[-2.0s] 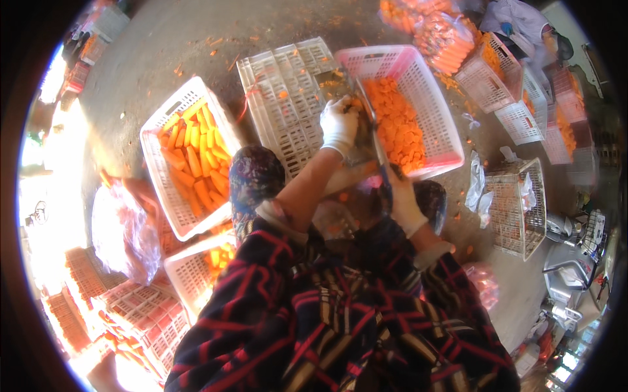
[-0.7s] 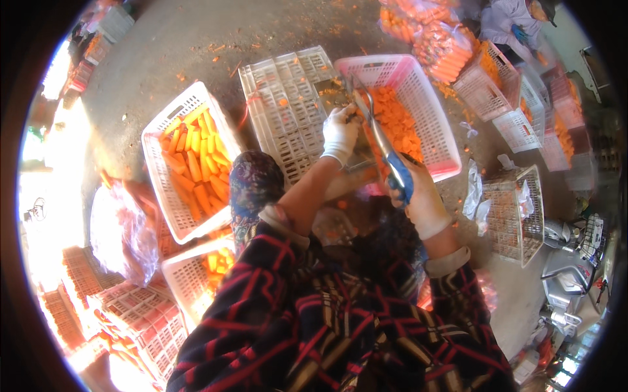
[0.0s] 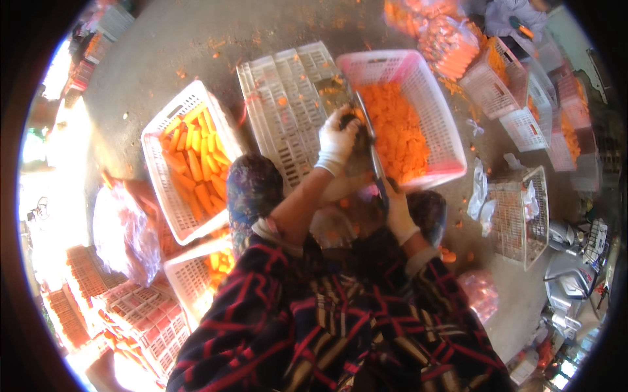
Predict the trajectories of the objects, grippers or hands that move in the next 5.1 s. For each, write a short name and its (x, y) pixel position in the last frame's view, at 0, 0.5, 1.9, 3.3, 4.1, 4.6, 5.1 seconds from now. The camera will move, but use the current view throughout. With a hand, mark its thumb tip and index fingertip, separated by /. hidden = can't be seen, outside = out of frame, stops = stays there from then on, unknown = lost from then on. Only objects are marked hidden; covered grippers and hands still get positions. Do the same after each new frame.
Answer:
short carrot stub: (356, 116) (270, 138) hidden hidden hidden hidden hidden
peeled carrot: hidden hidden (209, 151) (330, 147) (325, 137) (324, 155) (319, 164)
left hand: (354, 120)/(350, 107) (255, 137)/(270, 123) (206, 150)/(207, 150) (319, 142)/(324, 140) (312, 136)/(320, 136) (307, 138)/(319, 140) unknown
right hand: (382, 180)/(378, 179) (395, 173)/(388, 179) (395, 186)/(382, 191) (375, 164)/(370, 160) (409, 170)/(397, 169) (543, 269)/(547, 191) (511, 387)/(560, 320)

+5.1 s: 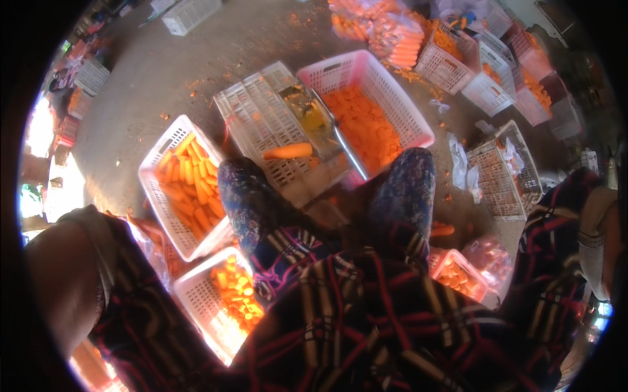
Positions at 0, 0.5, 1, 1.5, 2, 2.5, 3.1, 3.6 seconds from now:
peeled carrot: (289, 152) (289, 152) (289, 152) (293, 152) (308, 124) stops
left hand: outside (315, 338)/(374, 303) (163, 218)/(113, 139) (284, 163)/(278, 157) (298, 139)/(290, 126) (303, 137)/(296, 128) (306, 133)/(298, 125) (308, 130)/(300, 122)
right hand: (512, 242)/(505, 142) (427, 234)/(432, 218) (472, 123)/(463, 96) (354, 173)/(360, 166) (358, 156)/(355, 158) (357, 153)/(359, 164) stops

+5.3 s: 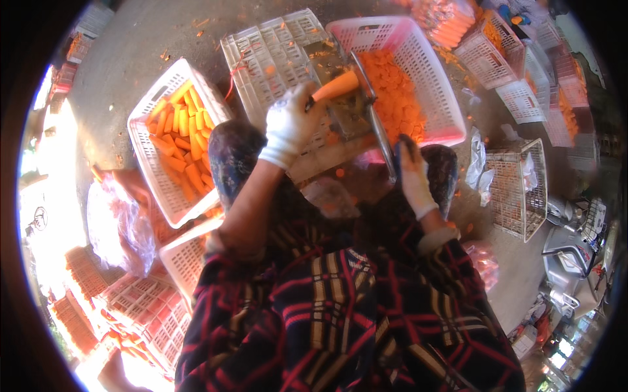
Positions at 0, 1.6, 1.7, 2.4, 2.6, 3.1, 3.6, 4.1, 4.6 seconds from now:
left hand: (324, 108)/(320, 93) outside/(373, 374) outside/(361, 378) (309, 273)/(308, 273) (275, 309)/(287, 295) (335, 254)/(344, 240) (294, 248)/(292, 245) (220, 254)/(219, 247) (295, 344)/(301, 327)
right hand: (400, 150)/(401, 139) (466, 373)/(426, 363) (458, 374)/(423, 362) (487, 310)/(459, 310) (507, 310)/(483, 315) (395, 260)/(383, 245) (409, 267)/(403, 256) (440, 276)/(441, 267) (465, 316)/(458, 309)

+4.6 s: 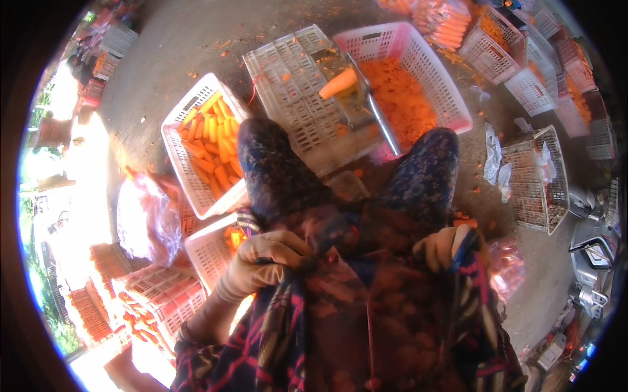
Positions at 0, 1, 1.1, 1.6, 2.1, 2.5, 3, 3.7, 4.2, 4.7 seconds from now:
left hand: (285, 280)/(298, 273) (294, 237)/(310, 233) (294, 237)/(310, 232) (293, 233)/(312, 228) (278, 238)/(290, 231) (221, 244)/(209, 221) (262, 260)/(282, 243) (259, 288)/(260, 274) (225, 285)/(231, 290) unknown
right hand: (470, 270)/(462, 263) (438, 278)/(438, 252) (445, 291)/(441, 273) (531, 299)/(532, 289) (475, 230)/(470, 210) (333, 245)/(318, 238) (363, 210)/(348, 219) (358, 207)/(344, 214) (361, 203)/(347, 206) (367, 196)/(353, 201)

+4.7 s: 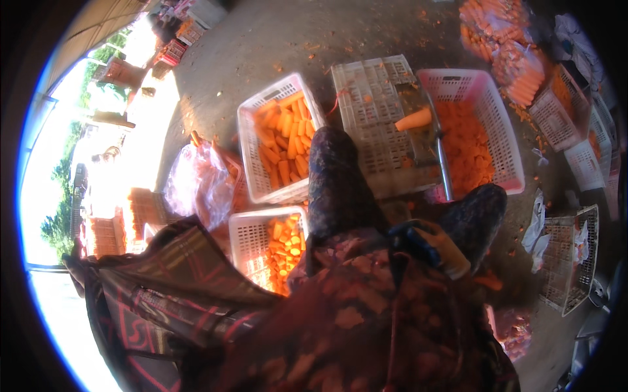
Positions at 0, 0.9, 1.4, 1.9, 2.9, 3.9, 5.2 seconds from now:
metal slicer lever with blade: (439, 139) (440, 136) (440, 132) (440, 133) (440, 138) (439, 136) (437, 117)
peeled carrot: (414, 120) (422, 119) (425, 118) stops
left hand: (84, 232)/(82, 223) (417, 124)/(409, 117) (420, 123)/(413, 118) (421, 123)/(415, 117) (420, 124)/(418, 115) (420, 121)/(418, 115) (423, 123)/(424, 116)
right hand: (412, 228)/(398, 228) (443, 171)/(445, 173) (443, 170)/(448, 173) (443, 170)/(449, 172) (443, 171)/(447, 173) (443, 169)/(447, 170) (448, 162)/(447, 159)

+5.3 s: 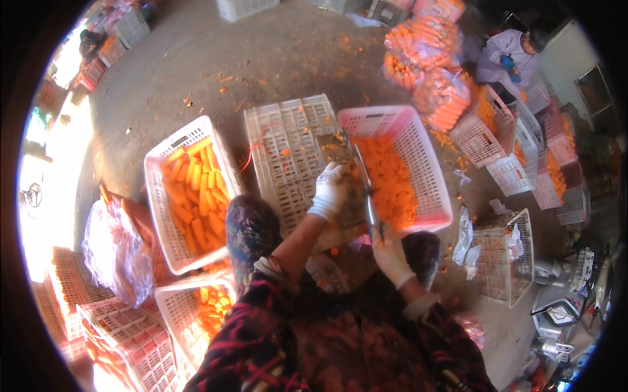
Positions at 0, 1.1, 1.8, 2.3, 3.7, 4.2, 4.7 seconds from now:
metal slicer lever with blade: (368, 192) (370, 193) (372, 194) (391, 200) (374, 199) (373, 186) (373, 189)
peeled carrot: (352, 172) (350, 176) (320, 175) hidden hidden hidden hidden
peeled carrot: hidden hidden hidden hidden (233, 167) (342, 187) (346, 184)
left hand: (346, 180)/(349, 171) (349, 177)/(348, 170) (321, 180)/(317, 170) (205, 256)/(197, 252) (225, 178)/(234, 173) (334, 197)/(329, 192) (334, 188)/(329, 186)
right hand: (373, 227)/(376, 224) (377, 227)/(375, 231) (380, 223)/(376, 226) (391, 233)/(388, 227) (380, 228)/(376, 232) (387, 216)/(382, 222) (383, 222)/(381, 229)

